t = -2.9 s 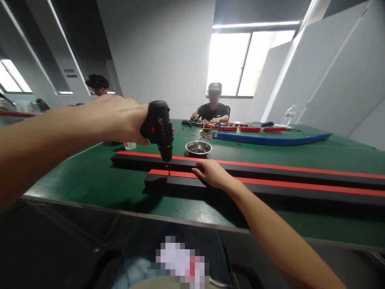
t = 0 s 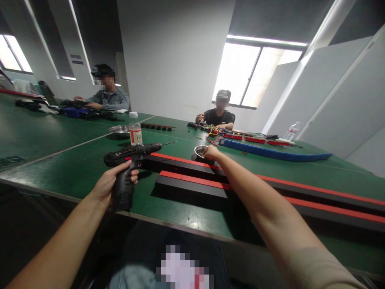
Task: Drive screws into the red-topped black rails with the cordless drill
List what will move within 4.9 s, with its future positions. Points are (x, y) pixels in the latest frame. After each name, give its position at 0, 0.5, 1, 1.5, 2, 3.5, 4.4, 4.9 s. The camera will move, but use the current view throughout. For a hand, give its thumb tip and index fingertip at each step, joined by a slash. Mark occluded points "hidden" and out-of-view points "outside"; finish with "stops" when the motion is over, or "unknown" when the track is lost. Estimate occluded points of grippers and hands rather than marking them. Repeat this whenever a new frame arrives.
black cordless drill: (128, 165) (128, 167) (127, 168) (127, 167) (129, 169) (149, 181) (148, 180) (127, 145)
left hand: (133, 166)/(134, 167) (133, 169)/(135, 171) (132, 168)/(133, 170) (132, 169)/(134, 170) (133, 172)/(140, 170) (155, 186)/(155, 185) (157, 185)/(156, 186) unknown

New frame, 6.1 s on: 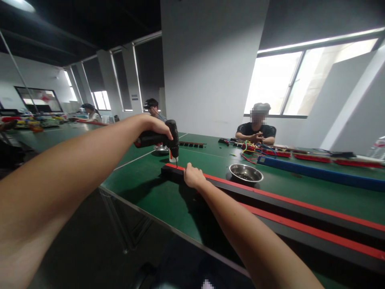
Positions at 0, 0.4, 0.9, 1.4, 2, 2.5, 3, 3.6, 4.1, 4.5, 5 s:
black cordless drill: (167, 136) (169, 137) (175, 136) (175, 137) (177, 136) (183, 142) (192, 150) (208, 173) stops
left hand: (174, 139)/(167, 145) (175, 143)/(169, 144) (168, 146)/(168, 132) stops
right hand: (186, 173)/(187, 171) (187, 172)/(187, 171) (185, 170)/(187, 171) (186, 169)/(187, 171) (185, 169)/(187, 171) (189, 166)/(189, 171) (237, 176)/(239, 178) (244, 175)/(245, 175) (257, 168)/(258, 168) stops

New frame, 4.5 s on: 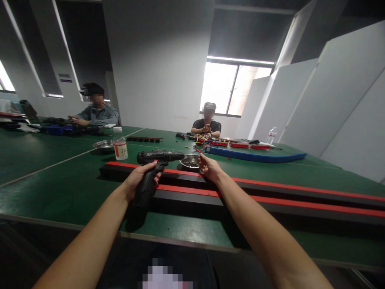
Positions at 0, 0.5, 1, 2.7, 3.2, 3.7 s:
black cordless drill: (152, 167) (153, 167) (153, 166) (120, 143) (137, 136) (153, 133)
left hand: (158, 164)/(161, 169) (159, 164)/(162, 169) (159, 164)/(161, 170) (136, 146)/(122, 154) (145, 138)/(135, 145) (155, 142)/(146, 129)
right hand: (199, 155)/(200, 156) (198, 156)/(198, 156) (198, 156)/(198, 157) (185, 166)/(187, 171) (184, 170)/(185, 173) (183, 173)/(182, 175)

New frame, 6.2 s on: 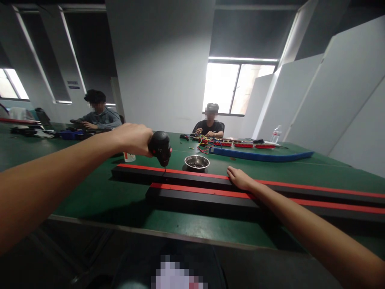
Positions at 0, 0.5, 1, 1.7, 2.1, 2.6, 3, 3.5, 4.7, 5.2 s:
black cordless drill: (158, 145) hidden hidden (132, 174) (160, 162) (160, 167) stops
red-topped black rail: (263, 205) (257, 203) (244, 201) (241, 200) (249, 201) stops
right hand: (229, 173)/(229, 177) (252, 186)/(252, 190) (236, 188)/(235, 189) (227, 184)/(226, 187) (211, 162)/(214, 165) (207, 160)/(207, 165) (208, 159)/(209, 167) stops

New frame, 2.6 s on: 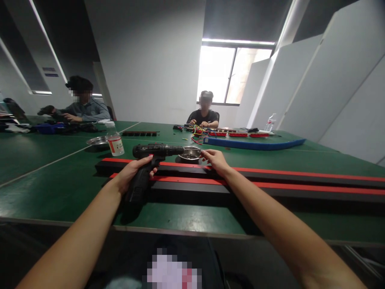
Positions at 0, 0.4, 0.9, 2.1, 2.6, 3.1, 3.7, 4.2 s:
black cordless drill: (149, 160) (149, 160) (150, 161) (150, 161) (150, 160) (151, 160) (149, 155) (160, 138)
left hand: (153, 159)/(155, 163) (154, 159)/(157, 162) (155, 159)/(157, 164) (156, 160)/(158, 166) (155, 157)/(158, 167) (157, 158)/(157, 167) (158, 153)/(157, 162) (167, 144)/(168, 139)

